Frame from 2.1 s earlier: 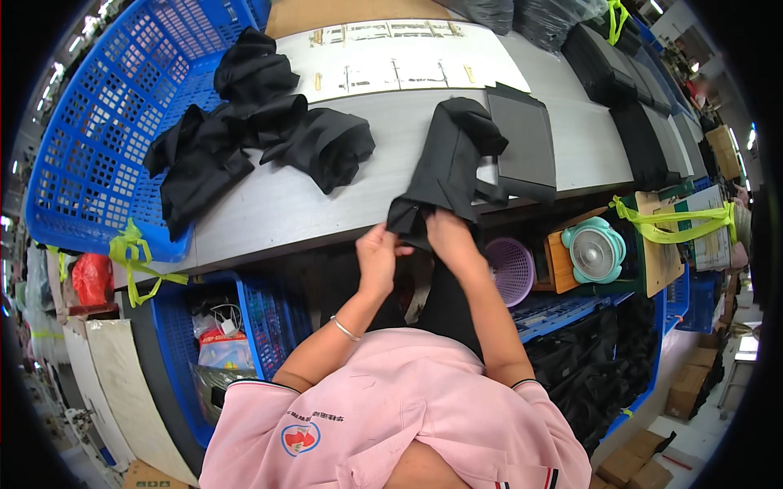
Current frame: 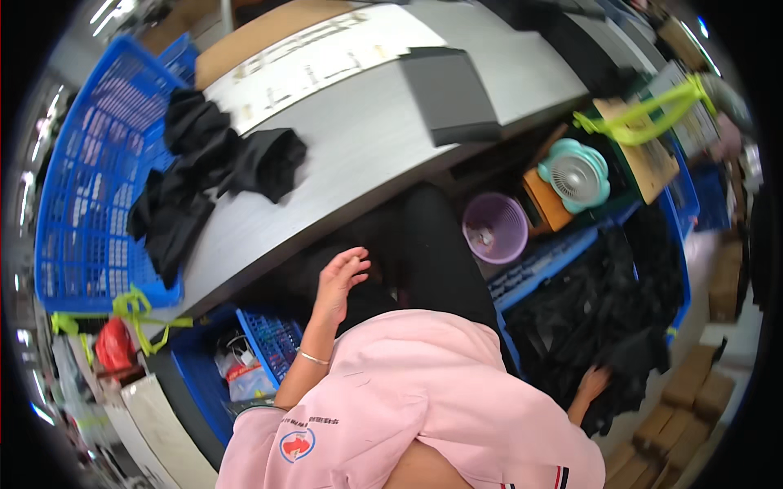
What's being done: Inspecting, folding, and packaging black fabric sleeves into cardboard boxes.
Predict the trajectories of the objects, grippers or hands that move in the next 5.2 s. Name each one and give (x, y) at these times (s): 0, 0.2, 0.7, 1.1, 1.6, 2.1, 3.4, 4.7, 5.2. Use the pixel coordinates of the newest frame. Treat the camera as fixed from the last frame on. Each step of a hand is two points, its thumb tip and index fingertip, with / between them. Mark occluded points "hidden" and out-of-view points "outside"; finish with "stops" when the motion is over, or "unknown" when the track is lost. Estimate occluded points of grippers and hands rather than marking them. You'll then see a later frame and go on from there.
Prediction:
black fabric sleeve with loop: (630, 357) (614, 354) hidden hidden hidden hidden hidden hidden hidden
black fabric sleeve with loop: (266, 164) (266, 164) (296, 163) (340, 191) (404, 198) (334, 200) (342, 243) (336, 225) (315, 149)
left hand: (352, 259)/(359, 250) (329, 243)/(324, 230) (289, 172)/(288, 163) (376, 224)/(378, 212) (415, 254)/(419, 248) (280, 142)/(286, 144) (342, 252)/(345, 227) (336, 240)/(334, 210) (325, 209)/(328, 206)
right hand: (592, 355)/(604, 352) (571, 355)/(582, 342) (466, 243)/(457, 227) (350, 206)/(343, 198) (363, 147)/(358, 150) (374, 268)/(370, 260) (390, 209)/(383, 213) (382, 191)/(387, 192) (357, 96)/(359, 99)

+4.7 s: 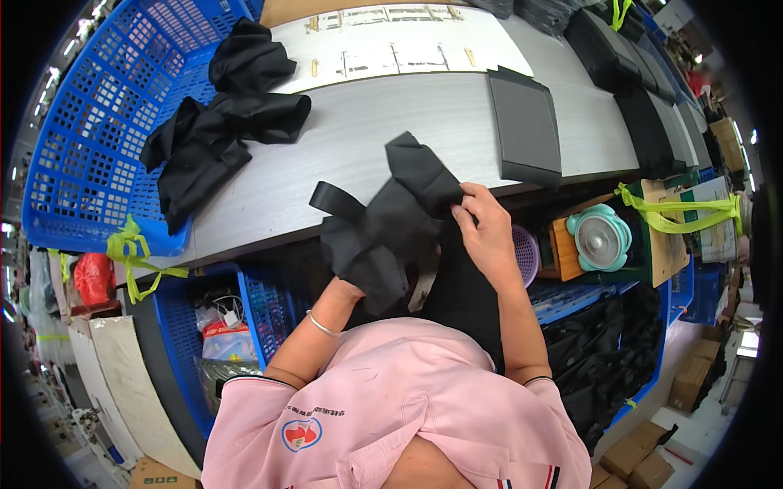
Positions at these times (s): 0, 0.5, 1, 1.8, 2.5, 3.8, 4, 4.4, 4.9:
black fabric sleeve with loop: (391, 222) (390, 134) (407, 140) (435, 146) (405, 122) (429, 135) (429, 135) (429, 135) (424, 142)
flat dark gray insert sheet: (526, 127) (526, 127) (526, 127) (526, 127) (526, 127) (406, 184) (414, 208) (433, 234) (429, 247)
left hand: (390, 241)/(395, 207) (380, 200)/(381, 196) (367, 142)/(380, 139) (406, 164)/(417, 148) (364, 163)/(355, 141) (423, 259)/(435, 210) (423, 264)/(436, 204) (449, 246)/(449, 229) (381, 196)/(381, 181)
right hand: (457, 210)/(459, 212) (464, 105)/(461, 106) (441, 162)/(419, 155) (462, 172)/(449, 159) (472, 154)/(475, 151) (448, 271)/(446, 261) (455, 277)/(442, 268) (449, 274)/(463, 235) (445, 278)/(449, 253)

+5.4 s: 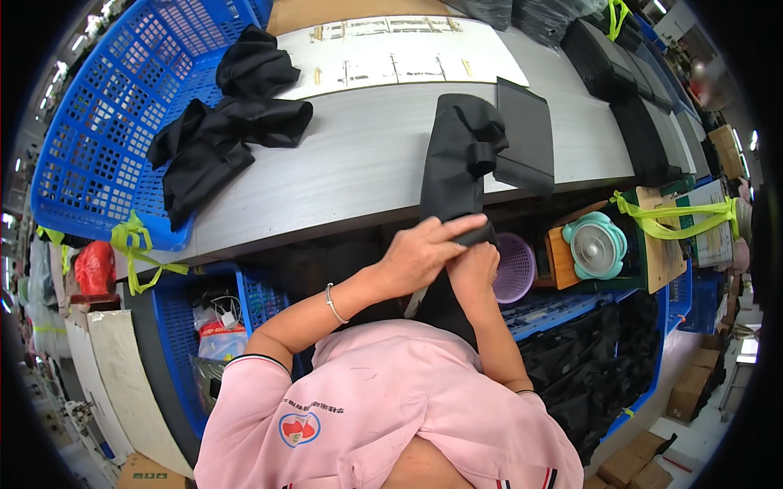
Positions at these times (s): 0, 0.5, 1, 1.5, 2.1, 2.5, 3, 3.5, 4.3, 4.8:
black fabric sleeve with loop: (458, 165) (447, 171) (457, 164) (445, 174) (450, 166) (439, 160) (420, 159) (422, 170) (426, 232) (555, 322)
flat dark gray insert sheet: (471, 232) (440, 261) (453, 255) (452, 251) hidden hidden hidden hidden hidden hidden
left hand: (445, 253)/(458, 249) (394, 241)/(407, 198) (419, 243)/(432, 201) (426, 248)/(441, 211) (398, 230)/(404, 200) (381, 228)/(389, 216) (417, 245)/(420, 250) (385, 251)/(380, 250) (389, 244)/(390, 223) (453, 291)/(459, 262)
right hand: (448, 244)/(454, 247) (455, 206)/(449, 191) (474, 198)/(460, 182) (468, 195)/(455, 185) (454, 184)/(449, 171) (413, 218)/(413, 202) (390, 222)/(399, 211) (398, 232)/(404, 226) (457, 255)/(443, 245) (580, 322)/(574, 339)

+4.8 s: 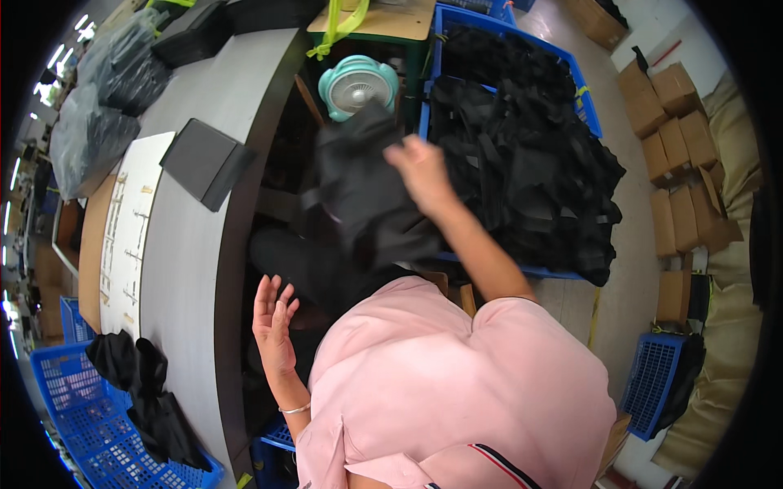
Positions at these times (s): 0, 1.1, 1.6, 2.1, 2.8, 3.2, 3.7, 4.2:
black fabric sleeve with loop: (367, 189) (553, 181) hidden hidden hidden hidden hidden hidden
black fabric sleeve with loop: (148, 369) (148, 369) (148, 369) (144, 365) (179, 290) (193, 275) (244, 285) (223, 248)
left hand: (282, 300)/(268, 277) (288, 323)/(285, 311) (181, 366)/(171, 366) (137, 332)/(132, 330) (223, 300)/(210, 296) (253, 292)/(242, 288) (182, 296)/(186, 294) (270, 294)/(203, 294)
right hand: (388, 153)/(407, 164) (541, 169)/(550, 143) (309, 265)/(278, 262) (234, 325)/(210, 326) (162, 285)/(158, 274) (154, 257)/(158, 257) (175, 274)/(173, 267) (172, 245)/(171, 237)

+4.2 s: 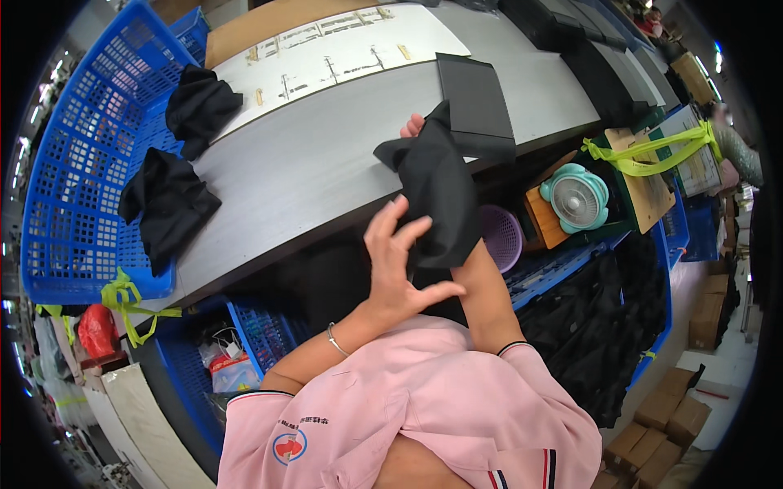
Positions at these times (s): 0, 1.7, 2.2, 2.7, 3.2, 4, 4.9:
black fabric sleeve with loop: (437, 189) (394, 256) (390, 274) (331, 260) (322, 267) (320, 252) (306, 193)
left hand: (459, 283)/(423, 220) (363, 208)/(380, 211) (426, 230)/(421, 187) (331, 206)/(329, 177) (329, 209)/(326, 190) (363, 250)/(359, 217) (315, 239)/(316, 214)
right hand: (414, 134)/(410, 122) (407, 200)/(398, 206) (329, 277)/(329, 284) (364, 232)/(375, 194) (400, 228)/(394, 237) (377, 201)/(366, 185) (392, 137)/(398, 141)

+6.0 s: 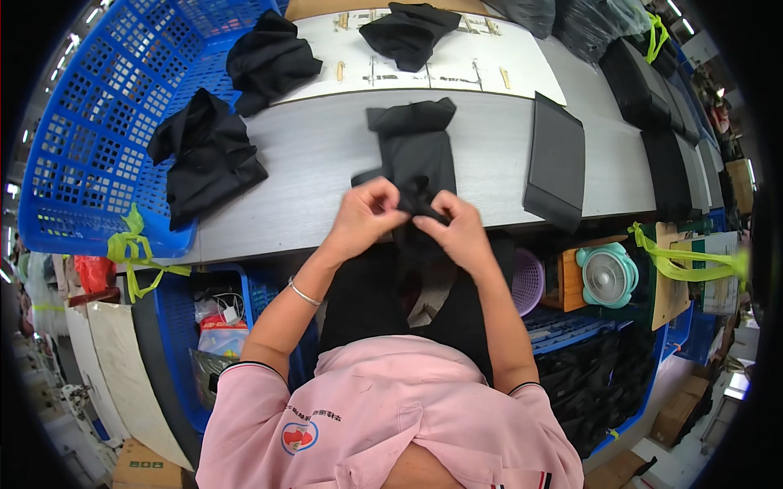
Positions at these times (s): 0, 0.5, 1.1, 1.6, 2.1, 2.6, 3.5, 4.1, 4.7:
black fabric sleeve with loop: (416, 171) (442, 163) (436, 140) (436, 140) (436, 140) (432, 144) (489, 208) (490, 212) (460, 198)
flat dark gray insert sheet: (555, 160) (555, 160) (563, 161) (434, 228) (439, 275) (452, 246) (482, 292) (473, 291) hidden
left hand: (402, 217)/(389, 212) (387, 186)/(375, 167) (399, 195)/(376, 168) (434, 269)/(437, 196) (454, 270)/(456, 246) (392, 192)/(413, 141) (460, 284)/(456, 231) (453, 287)/(476, 257) (385, 245)/(395, 222)
right hand: (427, 218)/(445, 217) (456, 205)/(470, 180) (541, 151)/(550, 154) (469, 296)/(472, 292) (448, 306)/(454, 280) (468, 281)/(470, 247) (508, 229)/(486, 208) (500, 230)/(484, 215) (454, 243)/(447, 222)

